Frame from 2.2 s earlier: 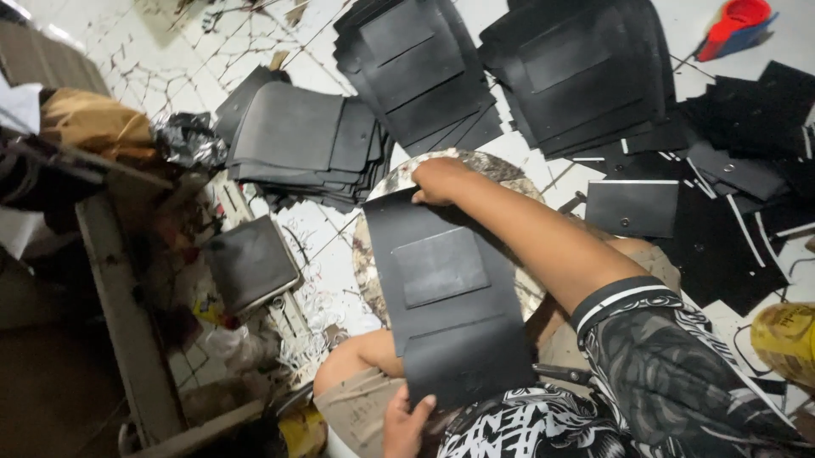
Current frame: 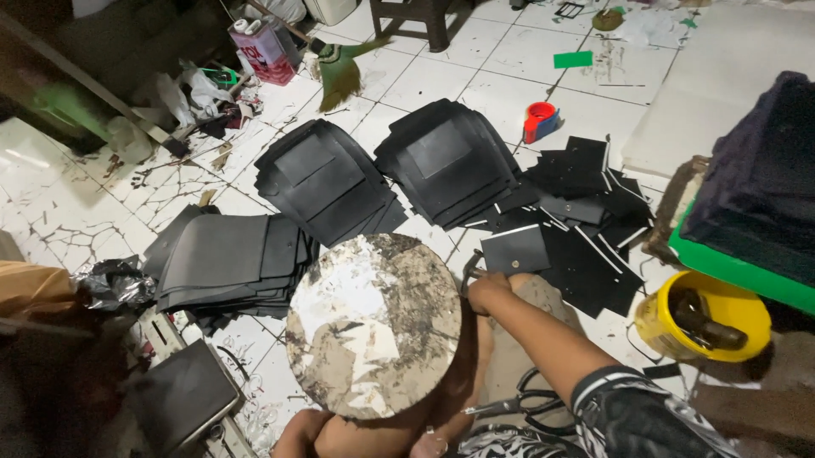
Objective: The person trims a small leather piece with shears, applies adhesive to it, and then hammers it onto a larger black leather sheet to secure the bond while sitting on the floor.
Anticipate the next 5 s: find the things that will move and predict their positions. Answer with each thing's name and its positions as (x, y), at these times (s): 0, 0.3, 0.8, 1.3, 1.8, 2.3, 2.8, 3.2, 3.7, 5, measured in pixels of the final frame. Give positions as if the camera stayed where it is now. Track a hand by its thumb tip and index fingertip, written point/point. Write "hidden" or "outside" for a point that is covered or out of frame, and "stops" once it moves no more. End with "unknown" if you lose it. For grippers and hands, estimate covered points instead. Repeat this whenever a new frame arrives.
large black leather sheet with embossed flap: (233, 249) (233, 249) (233, 249) (233, 249) (233, 249) (233, 249) (233, 249) (233, 249) (227, 253) (328, 297)
right hand: (481, 308)/(483, 298) (483, 312)/(482, 306) (484, 302)/(490, 300) (455, 318)/(458, 321) (471, 328)/(482, 338) (492, 332)/(506, 334) (498, 297)/(509, 276) (498, 292)/(508, 272) (508, 295)/(513, 274) (490, 294)/(498, 277)

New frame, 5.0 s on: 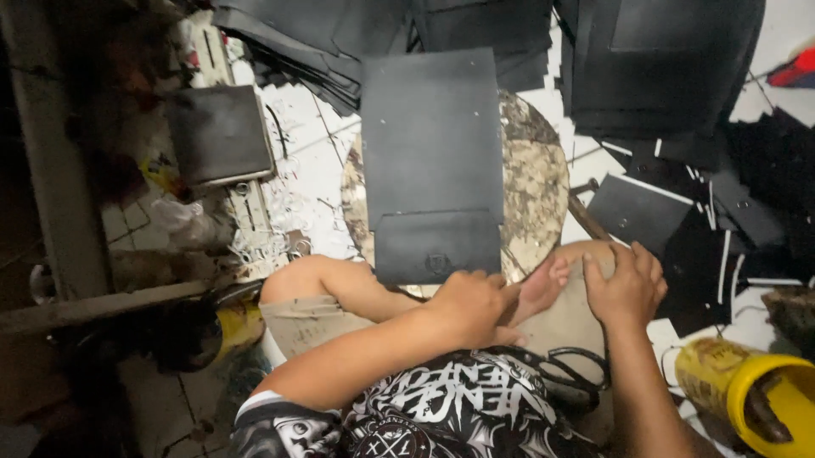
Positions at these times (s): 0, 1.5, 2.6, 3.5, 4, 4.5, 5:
large black leather sheet with embossed flap: (433, 165) (452, 201) stops
left hand: (516, 331)/(507, 292) (409, 301)/(407, 293) (484, 350)/(481, 350) (471, 360)/(471, 359) (458, 362)/(465, 353) (462, 358)/(467, 348) (467, 353)/(470, 345)
right hand: (591, 260)/(612, 245) (514, 349)/(515, 337) (494, 362)/(490, 348) (489, 362)/(484, 352) (486, 351)/(484, 356) (484, 342)/(478, 347) (486, 343)/(481, 342)

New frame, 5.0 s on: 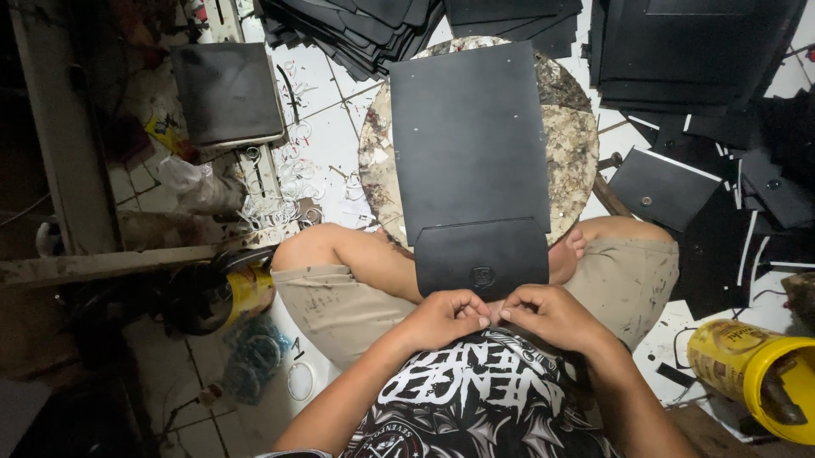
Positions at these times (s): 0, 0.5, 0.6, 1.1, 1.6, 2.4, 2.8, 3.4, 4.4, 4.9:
small black leather piece with snap: (662, 191) (662, 191) (662, 191) (662, 191) (662, 191) (662, 191) (655, 189) (656, 193) (505, 250) (482, 289)
thin white tape backing strip: hidden hidden hidden hidden hidden hidden hidden hidden (498, 214) (482, 266)
left hand: (484, 323)/(487, 316) (485, 323)/(487, 316) (484, 323)/(487, 316) (485, 319)/(489, 311) (473, 317)/(487, 312) (336, 260)/(310, 246) (329, 255)/(304, 240) (329, 254)/(303, 237) (462, 237)/(464, 219) (454, 279)/(457, 267)
right hand: (505, 313)/(500, 313) (506, 312)/(504, 314) (505, 311)/(504, 314) (503, 315)/(500, 315) (517, 309)/(516, 314) (651, 198)/(655, 204) (676, 207)/(703, 212) (681, 210)/(692, 213) (564, 242)/(564, 226) (514, 268)/(516, 259)

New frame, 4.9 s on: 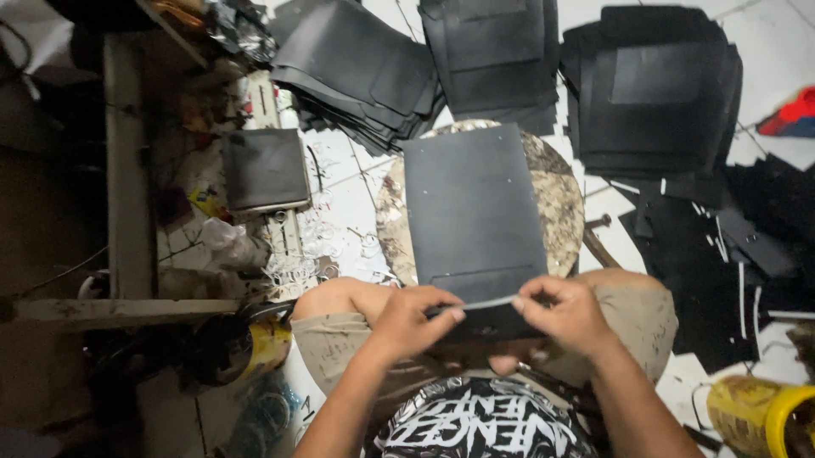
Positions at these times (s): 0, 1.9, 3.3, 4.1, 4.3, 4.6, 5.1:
small black leather piece with snap: (489, 323) (442, 273) (465, 253) (470, 256) (483, 296) (498, 338) (507, 347)
black-handled metal shears: (560, 385) (564, 343) (463, 296) (569, 388) (557, 380) stops
thin white tape backing strip: (488, 303) (410, 276) (434, 271) hidden hidden hidden hidden
left hand: (463, 313)/(465, 303) (404, 234)/(410, 236) (420, 230)/(424, 232) (443, 237)/(437, 224) (483, 267)/(487, 257) (508, 320)/(512, 295) (502, 330)/(501, 309)
right hand: (518, 306)/(519, 298) (539, 361)/(525, 352) (453, 309)/(460, 324) (591, 411)/(598, 387) (572, 358)/(576, 348) (528, 325)/(528, 319) (528, 327)/(529, 337)

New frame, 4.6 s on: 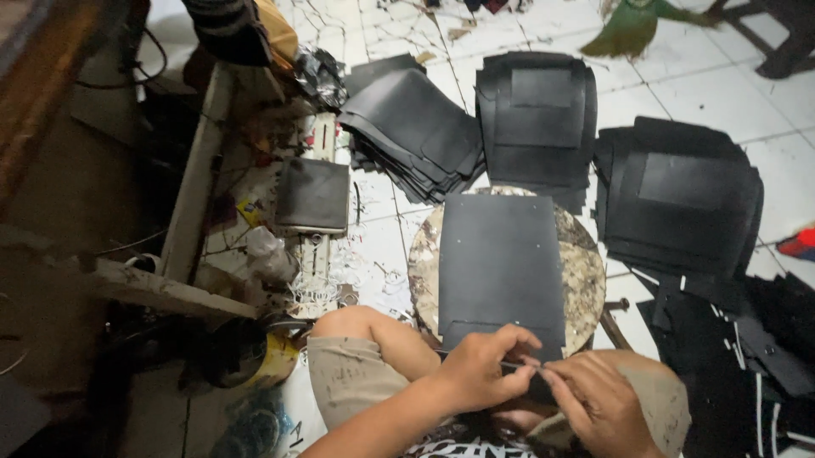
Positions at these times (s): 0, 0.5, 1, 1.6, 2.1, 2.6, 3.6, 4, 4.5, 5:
small black leather piece with snap: (522, 379) (524, 392) (518, 385) (540, 349) (510, 363) (506, 376) (501, 379) (512, 361) (526, 324) (532, 317)
thin white tape backing strip: hidden hidden (518, 369) (567, 345) (508, 333) (515, 345) (516, 350) (522, 338) (526, 324) (526, 328)
left hand: (528, 369)/(536, 346) (519, 380)/(521, 359) (490, 369)/(491, 356) (442, 334)/(442, 310) (509, 334)/(508, 332) (513, 335)/(510, 343) (517, 341)/(510, 345) (518, 335)/(521, 320) (518, 334)/(523, 326) (515, 338)/(513, 331)
right hand: (547, 378)/(547, 372) (545, 382)/(545, 393) (548, 377)/(549, 384) (588, 349)/(586, 362) (531, 344)/(525, 345) (526, 349)/(523, 348) (522, 357)/(519, 357) (529, 348)/(526, 348) (525, 345)/(524, 346) (524, 342)/(525, 344)

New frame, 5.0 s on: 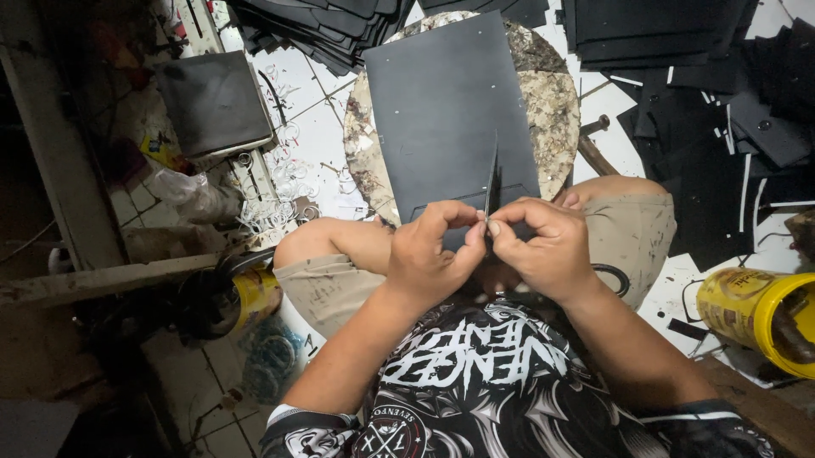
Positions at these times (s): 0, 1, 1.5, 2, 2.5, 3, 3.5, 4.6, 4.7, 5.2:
small black leather piece with snap: (493, 191) (472, 233) (511, 230) (486, 213) (536, 129) (498, 152) (457, 144) (454, 129) stops
thin white tape backing strip: (488, 206) (409, 191) hidden hidden hidden hidden hidden hidden hidden hidden
left hand: (476, 222)/(472, 217) (374, 192)/(371, 186) (307, 207)/(265, 173) (458, 225)/(468, 217) (485, 215)/(477, 160) (344, 167)/(332, 153) (403, 150)/(401, 151) (407, 136)/(402, 134) stops
right hand: (489, 220)/(491, 223) (522, 229)/(519, 232) (543, 231)/(541, 234) (504, 210)/(501, 202) (570, 157)/(565, 158) (543, 160)/(541, 155) (507, 134)/(507, 130) (502, 122)/(507, 114) stops

